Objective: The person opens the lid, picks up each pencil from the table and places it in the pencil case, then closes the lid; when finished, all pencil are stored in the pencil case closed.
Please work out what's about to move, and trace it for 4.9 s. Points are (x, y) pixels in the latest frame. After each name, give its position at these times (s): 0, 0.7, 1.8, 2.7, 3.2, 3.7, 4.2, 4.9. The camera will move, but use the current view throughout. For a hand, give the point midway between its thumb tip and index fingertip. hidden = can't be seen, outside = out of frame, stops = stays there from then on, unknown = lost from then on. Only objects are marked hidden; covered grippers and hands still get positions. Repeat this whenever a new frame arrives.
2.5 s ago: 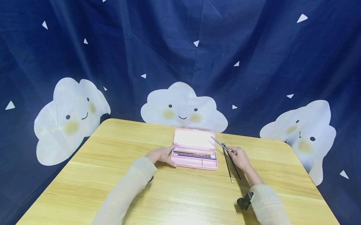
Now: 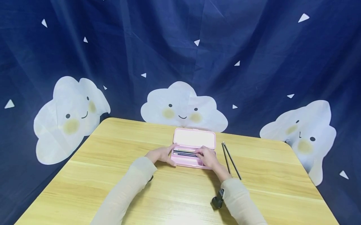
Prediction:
right hand: (194, 155) (196, 155) (215, 152) (229, 155) (230, 158) (230, 158) (232, 158) (232, 154)

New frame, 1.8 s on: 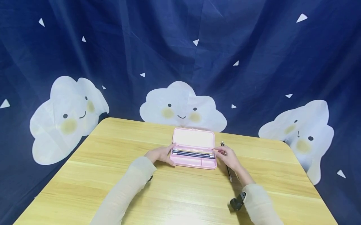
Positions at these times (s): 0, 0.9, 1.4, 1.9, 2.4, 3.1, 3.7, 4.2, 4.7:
dark pencil: (231, 161) (231, 161) (231, 160) (231, 160) (233, 158) (231, 153) (226, 152) (217, 153) (209, 153)
right hand: (214, 152) (228, 154) (229, 157) (228, 158) (231, 158) (230, 153) (224, 151) (214, 152) (204, 152)

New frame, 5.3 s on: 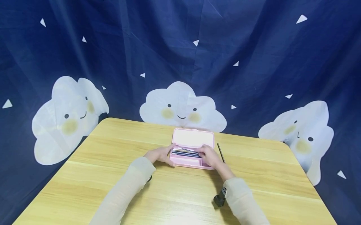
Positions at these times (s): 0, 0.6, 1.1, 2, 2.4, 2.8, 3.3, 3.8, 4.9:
right hand: (196, 153) (194, 153) (191, 153) (194, 152) (200, 152) (207, 152) (219, 152) (222, 159) (225, 158)

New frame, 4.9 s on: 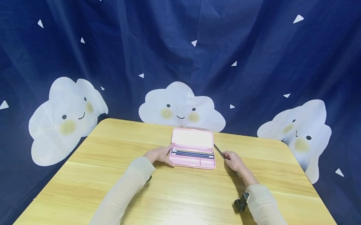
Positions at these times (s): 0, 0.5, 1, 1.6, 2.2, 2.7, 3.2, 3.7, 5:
dark pencil: (226, 159) (228, 152) (221, 150) (211, 150) (203, 149) (197, 150) (193, 150) stops
right hand: (224, 158) (229, 153) (221, 150) (210, 150) (202, 150) (195, 151) (192, 152) (192, 151) (207, 145)

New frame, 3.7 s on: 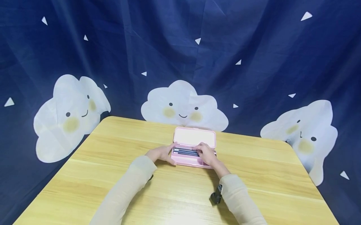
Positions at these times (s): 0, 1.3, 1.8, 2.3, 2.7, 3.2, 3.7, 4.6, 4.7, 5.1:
right hand: (194, 151) (209, 144) (215, 141) (217, 143) (215, 142) (215, 142) (218, 136) (220, 137) (220, 137) (219, 141)

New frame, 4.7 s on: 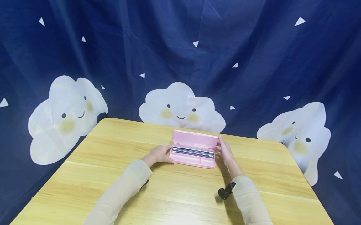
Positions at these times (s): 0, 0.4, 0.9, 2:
left hand: (173, 154) (173, 154) (173, 145) (175, 150)
right hand: (217, 139) (216, 142) (216, 149) (213, 155)

